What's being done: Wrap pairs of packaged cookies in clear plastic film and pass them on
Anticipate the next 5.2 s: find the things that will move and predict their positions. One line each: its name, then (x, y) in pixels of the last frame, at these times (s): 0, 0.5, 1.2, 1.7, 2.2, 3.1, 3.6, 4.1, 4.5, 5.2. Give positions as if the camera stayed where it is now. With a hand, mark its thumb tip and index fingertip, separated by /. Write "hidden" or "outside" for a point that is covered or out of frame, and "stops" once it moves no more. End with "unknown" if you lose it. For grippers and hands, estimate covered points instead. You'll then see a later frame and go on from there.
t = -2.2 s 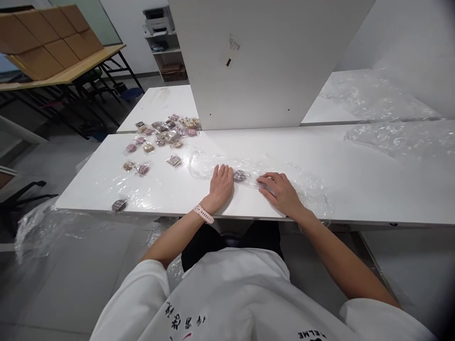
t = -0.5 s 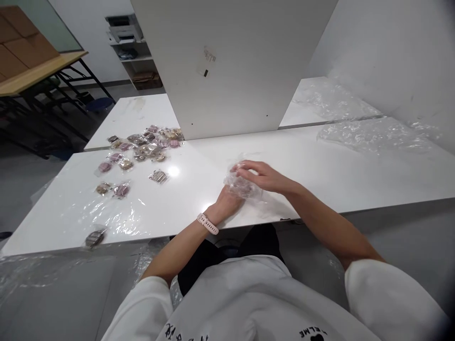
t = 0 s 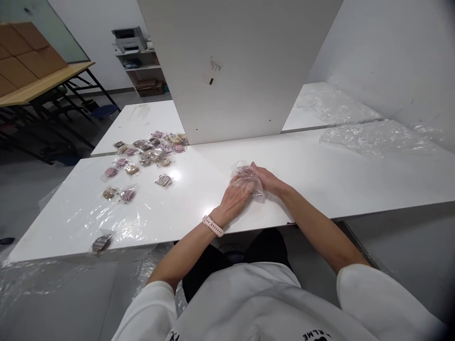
cookie pair in clear plastic film: (248, 180) (259, 178) (256, 170) (307, 114) hidden hidden hidden hidden hidden hidden
clear plastic film sheet: (377, 138) (377, 138) (377, 138) (377, 138) (377, 138) (256, 194) (255, 186) (281, 190) (258, 186) (258, 186)
left hand: (247, 189)/(256, 186) (255, 171)/(257, 173) (257, 169)/(251, 167) (252, 173)/(254, 169) (251, 174)/(255, 172) (246, 182)/(246, 178) (188, 178)/(185, 167) (219, 219)/(214, 217) (174, 187)/(165, 174) (137, 195)/(140, 186)
right hand: (249, 165)/(240, 174) (257, 185)/(257, 176) (257, 179)/(257, 165) (307, 110)/(305, 116) unknown

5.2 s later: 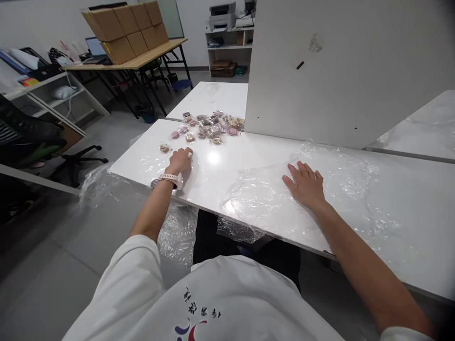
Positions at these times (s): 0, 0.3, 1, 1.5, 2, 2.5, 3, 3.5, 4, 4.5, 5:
clear plastic film sheet: (299, 194) (299, 194) (299, 194) (332, 202) (327, 196) (304, 194) (293, 190) (286, 183) (281, 184) (273, 179) (297, 186)
striped packaged cookie: (211, 154) (211, 154) (211, 154) (211, 154) (278, 208) (280, 219) (301, 213) (298, 202) (305, 203) hidden hidden
pink packaged cookie: (180, 155) (180, 155) (180, 155) (213, 176) (250, 199) (291, 225) (289, 208) (286, 196) hidden hidden hidden
left hand: (188, 158)/(191, 152) (208, 154)/(216, 147) (235, 198)/(224, 176) (318, 198)/(318, 184) (326, 217)/(335, 206) (273, 217)/(290, 211) (282, 204)/(290, 201) (276, 180)/(279, 182) (301, 222)/(311, 204) (284, 212)/(289, 204) (299, 211)/(315, 190)
right hand: (285, 176)/(288, 166) (285, 176)/(287, 165) (310, 196)/(306, 185) (284, 240)/(300, 232) (285, 235)/(287, 215) (325, 241)/(310, 233) (328, 225)/(331, 212) (330, 203)/(326, 208) (352, 219)/(352, 226) (300, 207)/(296, 198) (306, 211)/(297, 205)

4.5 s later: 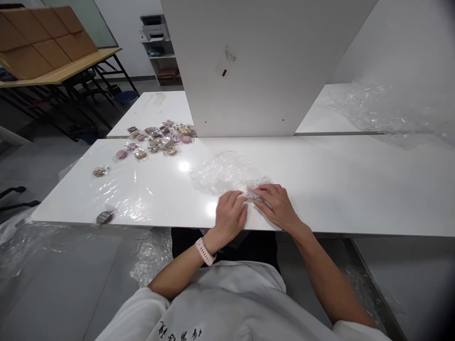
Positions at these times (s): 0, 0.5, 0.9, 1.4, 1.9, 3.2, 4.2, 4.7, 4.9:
clear plastic film sheet: (235, 178) (256, 178) (261, 181) (261, 175) (258, 168) hidden hidden hidden hidden
clear plastic film sheet: (387, 109) (387, 109) (387, 109) (387, 109) (387, 109) (387, 109) (387, 109) (314, 132) (278, 144)
left hand: (244, 208)/(247, 199) (255, 203)/(263, 181) (254, 192)/(264, 186) (258, 173)/(256, 168) (254, 163)/(253, 163) (243, 160)/(249, 160) (247, 157)/(250, 159) (277, 177)/(273, 175) (239, 168)/(258, 174)
right hand: (256, 200)/(251, 192) (262, 201)/(255, 197) (267, 201)/(267, 190) (265, 174)/(265, 174) (259, 166)/(264, 174) (301, 120)/(302, 118) (309, 201)/(308, 189) unknown

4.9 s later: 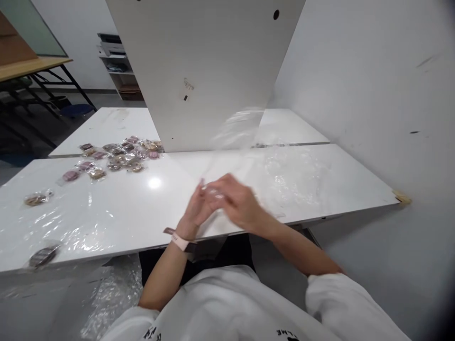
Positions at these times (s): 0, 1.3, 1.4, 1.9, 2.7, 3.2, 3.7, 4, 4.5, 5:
clear plastic film sheet: (238, 156) (203, 201) (203, 201) (203, 201) (199, 198) (198, 194) (198, 188) (202, 192) (205, 193) (205, 194)
dark brown packaged cookie: (43, 256) (44, 229) (14, 214) (90, 212) (188, 209) (188, 209) (192, 209) (194, 210) (196, 210) (197, 203)
golden packaged cookie: (36, 200) (36, 200) (36, 200) (25, 186) (206, 209) (206, 209) (208, 206) (214, 208) (215, 207) (214, 202)
left hand: (205, 179)/(222, 183) (45, 219)/(48, 221) (20, 204)/(25, 206) (52, 178)/(48, 178) (169, 261)/(171, 230) (165, 200)/(165, 206) (190, 223)/(196, 209) (184, 207)/(185, 204) (185, 213)/(191, 207) (190, 214)/(192, 213)
right hand: (222, 194)/(210, 186) (237, 202)/(231, 190) (237, 202)/(231, 190) (236, 200)/(231, 190) (235, 239)/(224, 232) (226, 205)/(227, 207) (212, 218)/(205, 204) (217, 202)/(217, 205) (221, 211)/(217, 206) (216, 206)/(211, 199)

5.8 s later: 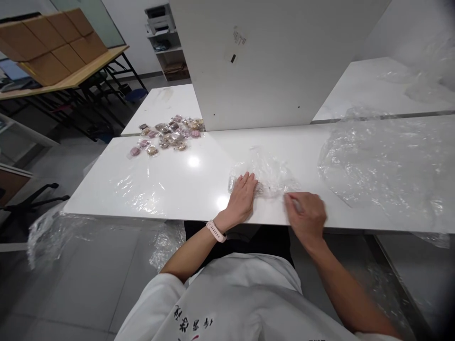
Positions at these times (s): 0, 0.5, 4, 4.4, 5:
clear plastic film sheet: (263, 176) (252, 171) (324, 114) stops
clear plastic film sheet: (384, 166) (384, 166) (236, 183) (259, 181) (259, 181)
left hand: (253, 190)/(260, 181) (246, 190)/(251, 190) (212, 154)/(214, 156) unknown
right hand: (283, 198)/(281, 196) (248, 185)/(242, 179) (208, 288)/(202, 282) (250, 178)/(245, 166) (276, 177)/(270, 166)

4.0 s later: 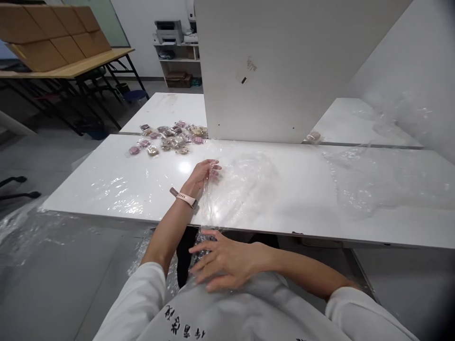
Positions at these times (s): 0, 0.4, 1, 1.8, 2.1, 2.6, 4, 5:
clear plastic film sheet: (238, 189) (258, 190) (258, 190) (258, 190) (258, 190) (258, 190) (267, 189) (270, 187)
gray packaged cookie: hidden hidden hidden (202, 159) (203, 158) (192, 162) (261, 192) (275, 198)
golden packaged cookie: hidden hidden hidden hidden hidden (177, 144) (252, 183) (263, 193)
right hand: (211, 293)/(204, 288) (252, 186)/(247, 175) (274, 188)/(268, 177) (283, 185)/(278, 179) (283, 185)/(279, 179) (284, 185)/(279, 179) (303, 229)/(300, 232) (293, 188)/(292, 194)

